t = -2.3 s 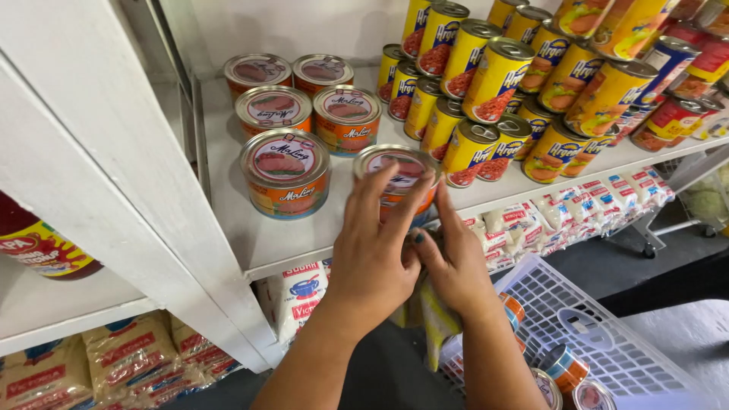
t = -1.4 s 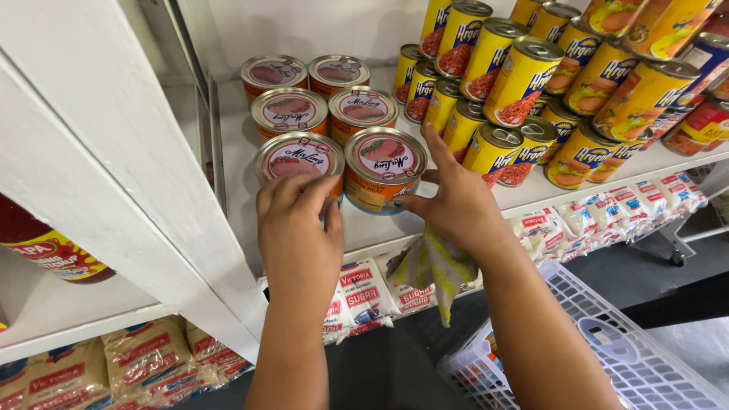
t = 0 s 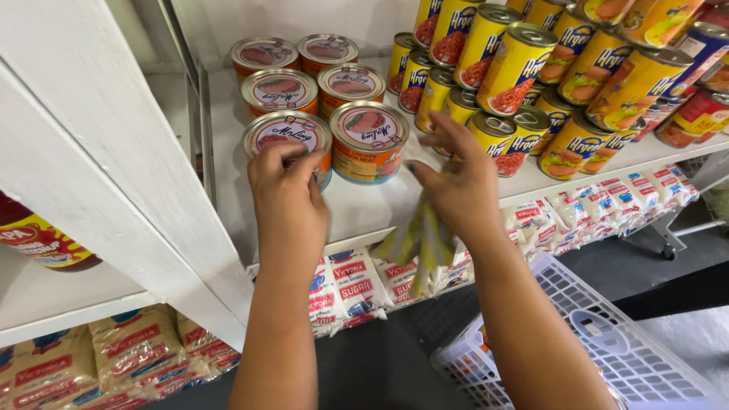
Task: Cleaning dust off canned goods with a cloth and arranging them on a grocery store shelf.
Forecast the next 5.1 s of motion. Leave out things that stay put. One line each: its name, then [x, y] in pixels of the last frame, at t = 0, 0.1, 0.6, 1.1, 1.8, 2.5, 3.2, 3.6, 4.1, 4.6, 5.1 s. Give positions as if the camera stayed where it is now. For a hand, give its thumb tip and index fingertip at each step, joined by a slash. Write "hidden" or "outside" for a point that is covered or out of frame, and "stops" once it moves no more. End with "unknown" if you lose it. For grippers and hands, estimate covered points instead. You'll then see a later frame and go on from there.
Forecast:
yellow and grey striped cloth: [421, 243] [437, 252] [626, 296] [495, 392] [603, 291] [546, 339] [594, 344] [648, 325] [554, 321] [561, 348] [471, 297]
orange MaLing can: hidden hidden hidden hidden [572, 310] [513, 312] [508, 306] [597, 323] [504, 296] [506, 299] [378, 267]
orange MaLing can: [288, 146] [291, 144] hidden hidden [282, 160] stops
left hand: [317, 177]/[326, 156] [317, 175]/[327, 154] [525, 280]/[549, 250] [516, 371]/[511, 369] [587, 334]/[566, 268] [505, 335]/[485, 238] [451, 275]/[502, 222] [540, 304]/[560, 266] [483, 270]/[520, 254] [502, 281]/[522, 263] [373, 229]/[361, 200]
right hand: [413, 166]/[433, 113] [446, 181]/[462, 145] [667, 302]/[680, 281] [487, 373]/[496, 360] [620, 320]/[622, 265] [565, 362]/[539, 310] [609, 400]/[585, 353] [673, 358]/[662, 330] [595, 372]/[583, 314] [572, 407]/[564, 354] [484, 322]/[500, 275]

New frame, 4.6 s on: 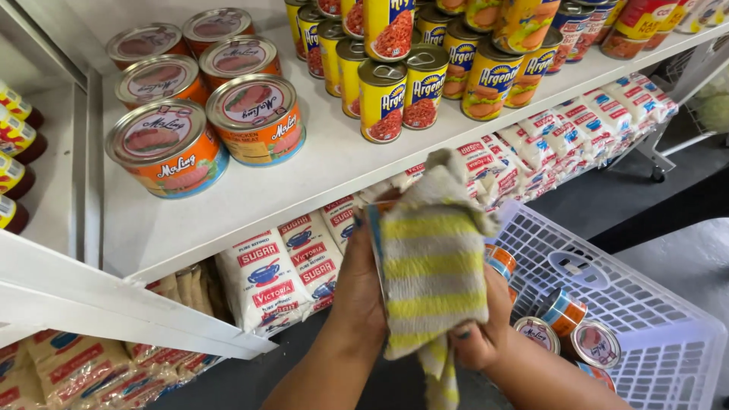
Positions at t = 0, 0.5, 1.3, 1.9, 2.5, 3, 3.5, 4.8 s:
yellow and grey striped cloth: [433, 268] [345, 237] [219, 277] [258, 246] [259, 282] [254, 284] [316, 241] [313, 229]
orange MaLing can: [385, 233] [216, 220] [175, 199] [185, 205] [215, 191] [235, 188] [294, 162] [282, 152]
left hand: [372, 217]/[402, 198] [181, 186]/[167, 162] [63, 194]/[60, 137] [61, 191]/[35, 135] [147, 193]/[142, 143] [194, 248]/[139, 138] [266, 215]/[219, 160] [241, 196]/[213, 156]
right hand: [442, 317]/[437, 273] [364, 258]/[361, 211] [176, 262]/[185, 173] [244, 241]/[234, 169] [260, 290]/[292, 134] [240, 240]/[282, 150] [293, 201]/[318, 136] [289, 198]/[297, 134]

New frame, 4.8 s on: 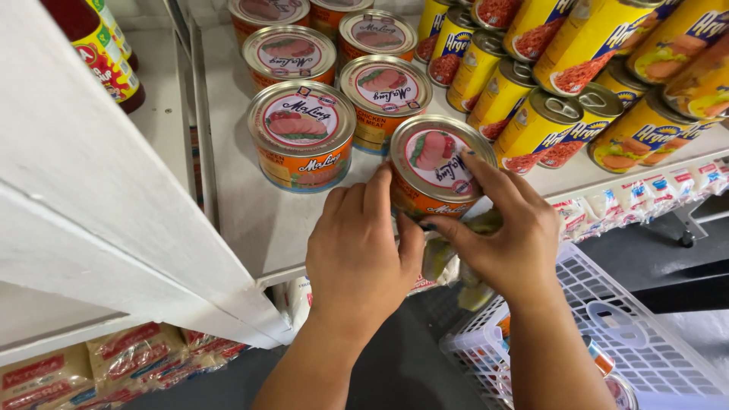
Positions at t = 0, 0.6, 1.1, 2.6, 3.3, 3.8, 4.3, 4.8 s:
yellow and grey striped cloth: [465, 268] [475, 262] [485, 280] [627, 377] [491, 175] [453, 111] [456, 101] [411, 60]
orange MaLing can: [439, 169] [355, 179] [412, 214] [578, 247] [437, 70] [401, 81] stops
orange MaLing can: [302, 134] [302, 134] [302, 134] [302, 134] [345, 109] [487, 17] stops
orange MaLing can: [268, 13] [268, 13] [268, 13] [268, 13] [268, 13] outside outside outside
left hand: [401, 217]/[386, 165] [405, 252]/[298, 196] [436, 306]/[363, 204] [456, 116]/outside [389, 159]/[310, 60] outside [295, 28]/[276, 6] [321, 57]/[301, 25]
right hand: [433, 222]/[471, 155] [529, 197]/[471, 72] [449, 161]/[453, 138] [621, 253]/[566, 205] [469, 68]/[443, 63] outside [393, 10]/[393, 13] outside

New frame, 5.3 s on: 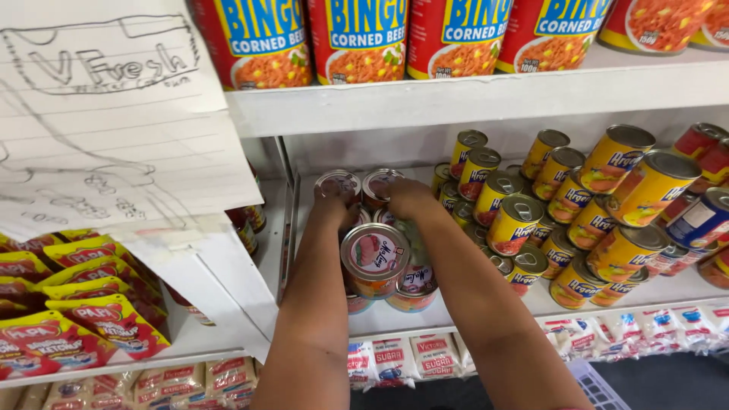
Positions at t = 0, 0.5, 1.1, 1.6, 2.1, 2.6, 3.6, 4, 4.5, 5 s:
yellow and grey striped cloth: [415, 245] [415, 262] [408, 281] [355, 223] [460, 362] outside outside outside outside [427, 361]
orange MaLing can: [375, 260] [375, 260] [369, 214] [332, 166] [340, 176] [353, 181] stops
orange MaLing can: hidden hidden hidden hidden hidden hidden hidden outside [453, 392] [404, 389]
orange MaLing can: [383, 187] [383, 193] [398, 185] stops
left hand: [357, 207]/[350, 194] [354, 214]/[351, 197] [309, 197]/[287, 187] [332, 218]/[320, 186] [357, 193]/[339, 168] [454, 308]/[458, 263] outside outside [427, 390]/[448, 371] [396, 396]/[416, 384]
right hand: [388, 202]/[378, 194] [394, 217]/[388, 210] [359, 247]/[366, 191] [331, 190]/[332, 148] [460, 313]/[465, 282] outside [507, 408]/outside outside outside/[493, 378] outside/[415, 387]

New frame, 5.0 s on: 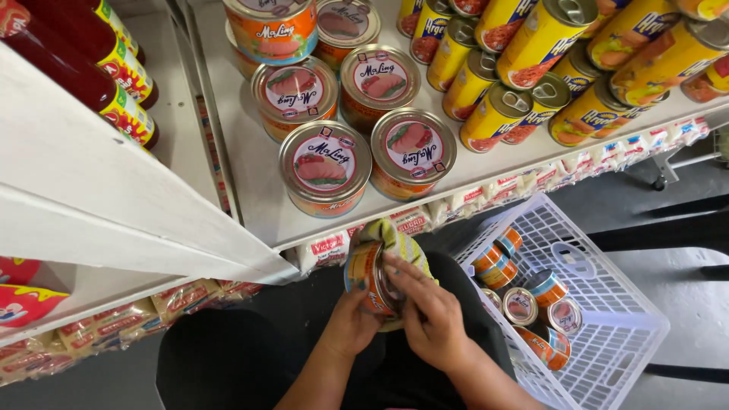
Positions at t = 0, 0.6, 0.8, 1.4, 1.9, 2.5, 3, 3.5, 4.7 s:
yellow and grey striped cloth: [399, 245] [410, 277] [412, 272] [423, 292] [380, 363] [462, 379] [488, 335] [493, 365] [495, 365]
orange MaLing can: [374, 279] [371, 296] [376, 314] [372, 283] [374, 283] [438, 314] [440, 298] [451, 303] [440, 347]
left hand: [365, 286]/[383, 269] [361, 279]/[376, 237] [359, 290]/[380, 286] [357, 292]/[373, 234] [365, 297]/[358, 228] [430, 359]/[430, 285] [445, 350]/[425, 256] [439, 362]/[402, 267] [446, 378]/[444, 298]
right hand: [405, 301]/[390, 277] [412, 342]/[397, 334] [413, 332]/[400, 308] [401, 390]/[383, 331] outside/[394, 329] [442, 302]/[449, 234] [489, 346]/[457, 268] [491, 328]/[469, 268] [473, 387]/[459, 331]

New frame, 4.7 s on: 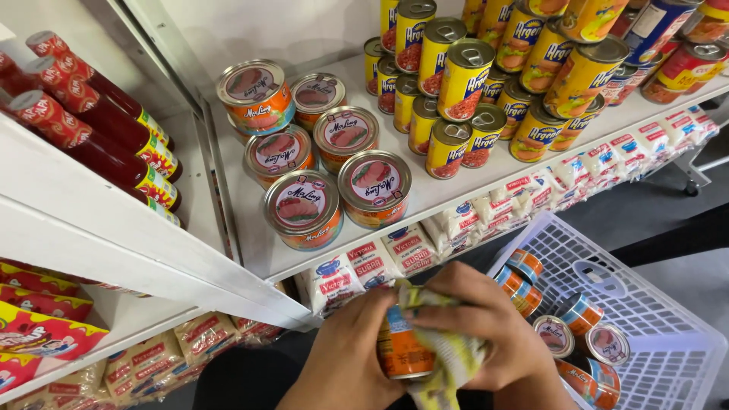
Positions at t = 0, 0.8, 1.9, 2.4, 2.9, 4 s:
yellow and grey striped cloth: [444, 347] [430, 335] [365, 173] [353, 166] stops
orange MaLing can: [255, 97] [255, 97] [231, 89] [237, 85] [233, 86] [231, 88]
orange MaLing can: [404, 339] [398, 276] [307, 70] [301, 78] stops
left hand: [416, 369]/[402, 294] [396, 317]/[298, 232] [260, 81]/[234, 50] [265, 99]/[244, 85] [257, 101]/[232, 88] [258, 105]/[230, 101]
right hand: [428, 369]/[411, 320] [433, 317]/[422, 261] [305, 112]/[317, 50] [296, 109]/[312, 63] [299, 100]/[314, 53] [301, 98]/[310, 63]

